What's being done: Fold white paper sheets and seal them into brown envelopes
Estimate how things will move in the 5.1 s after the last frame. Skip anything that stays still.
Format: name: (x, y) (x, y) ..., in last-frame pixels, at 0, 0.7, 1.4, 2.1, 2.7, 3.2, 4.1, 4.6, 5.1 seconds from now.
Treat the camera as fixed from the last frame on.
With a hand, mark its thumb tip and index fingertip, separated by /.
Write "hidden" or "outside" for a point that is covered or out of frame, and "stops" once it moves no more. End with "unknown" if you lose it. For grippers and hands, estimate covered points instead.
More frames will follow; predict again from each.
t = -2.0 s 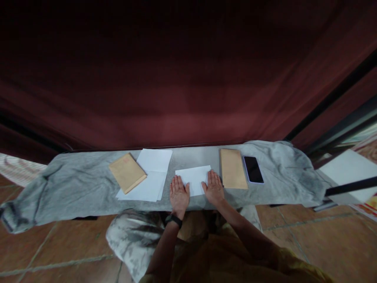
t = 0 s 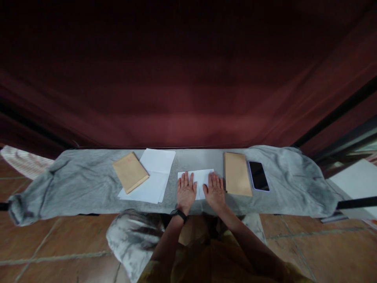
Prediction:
left hand: (194, 184)/(192, 174) (193, 183)/(189, 174) (189, 195)/(183, 184) (201, 189)/(197, 177) (190, 187)/(184, 176) (197, 199)/(197, 186) (200, 206)/(200, 194) (195, 199)/(189, 186) (196, 194)/(193, 182)
right hand: (205, 185)/(209, 175) (201, 182)/(202, 172) (202, 201)/(199, 189) (202, 209)/(200, 196) (208, 210)/(207, 195) (209, 210)/(207, 195) (198, 184)/(196, 174) (203, 190)/(205, 179) (205, 194)/(207, 182)

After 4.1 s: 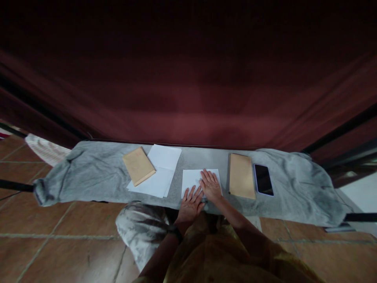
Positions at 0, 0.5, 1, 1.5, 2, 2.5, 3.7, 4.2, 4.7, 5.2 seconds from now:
left hand: (202, 204)/(204, 192) (198, 197)/(193, 184) (199, 192)/(197, 180) (202, 182)/(199, 172) (199, 182)/(194, 172) (199, 183)/(196, 173) (195, 182)/(194, 173) (186, 187)/(181, 177) (202, 194)/(202, 182) (190, 189)/(185, 180)
right hand: (202, 182)/(201, 173) (207, 189)/(209, 178) (209, 193)/(211, 182) (208, 193)/(210, 181) (209, 193)/(211, 181) (210, 193)/(211, 182) (201, 192)/(201, 182) (209, 193)/(211, 181) (207, 195)/(205, 184) (208, 197)/(210, 185)

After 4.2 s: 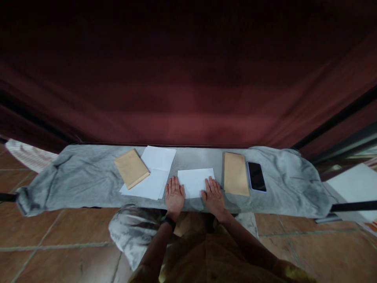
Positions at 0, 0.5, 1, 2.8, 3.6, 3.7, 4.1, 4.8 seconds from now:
left hand: (181, 187)/(176, 178) (197, 194)/(197, 182) (185, 190)/(180, 180) unknown
right hand: (204, 192)/(206, 181) (202, 194)/(200, 184) (203, 196)/(205, 184) (212, 187)/(210, 188) (196, 184)/(195, 176) (197, 183)/(196, 174) (195, 181)/(193, 172) (202, 185)/(204, 175)

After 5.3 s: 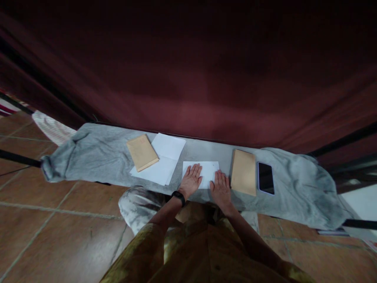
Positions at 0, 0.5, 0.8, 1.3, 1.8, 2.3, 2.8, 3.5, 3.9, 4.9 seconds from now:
left hand: (201, 178)/(202, 168) (196, 178)/(193, 167) (194, 178)/(190, 166) (196, 182)/(193, 171) (194, 182)/(191, 170) (200, 176)/(198, 165) (198, 173)/(195, 162) (191, 174)/(187, 164) (185, 173)/(184, 168) (192, 176)/(190, 175)
right hand: (212, 183)/(216, 173) (209, 187)/(214, 176) (211, 190)/(217, 178) (211, 189)/(216, 177) (210, 185)/(212, 174) (210, 185)/(212, 174) (210, 185)/(213, 174) (210, 185)/(212, 174) (201, 177)/(201, 168) (205, 191)/(203, 179)

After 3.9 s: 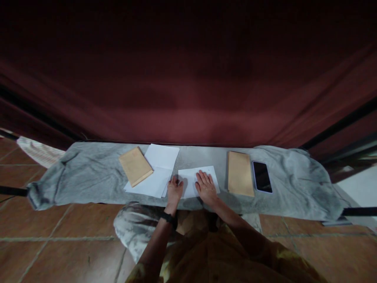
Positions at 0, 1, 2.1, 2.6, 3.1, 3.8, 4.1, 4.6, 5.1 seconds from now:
folded white paper sheet: (196, 182) (198, 181) (201, 173) (200, 181) (197, 186) (198, 180) stops
left hand: (182, 182)/(180, 177) (188, 185)/(186, 184) (185, 182)/(184, 176) (188, 189)/(186, 187) unknown
right hand: (198, 184)/(197, 175) (203, 198)/(200, 186) (212, 179)/(208, 176) (211, 182)/(209, 176) (212, 188)/(212, 175) (198, 181)/(196, 173) (202, 178)/(203, 169) (210, 186)/(212, 175) (209, 193)/(211, 183)

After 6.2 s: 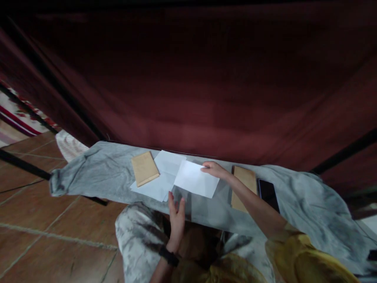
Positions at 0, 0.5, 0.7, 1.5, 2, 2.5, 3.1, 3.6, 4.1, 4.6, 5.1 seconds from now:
folded white paper sheet: (197, 178) (200, 180) (198, 169) (199, 194) (201, 194) (201, 194) (201, 195) (200, 187) (200, 185) stops
left hand: (181, 200)/(170, 192) (192, 188)/(190, 191) (188, 180)/(188, 180) (183, 214)/(196, 205) (191, 200)/(201, 193) (201, 188)/(201, 179) (195, 221)/(196, 205) (188, 197)/(189, 200) (188, 188)/(189, 189) (188, 183)/(187, 184) (188, 182)/(187, 183)
right hand: (201, 170)/(203, 173) (210, 172)/(214, 176) (213, 167)/(213, 169) (214, 213)/(206, 208) (215, 216)/(206, 205) (214, 215)/(206, 205) (215, 214)/(207, 206) (214, 197)/(212, 198) (212, 185)/(212, 188) (211, 182)/(213, 181) (197, 193)/(197, 183)

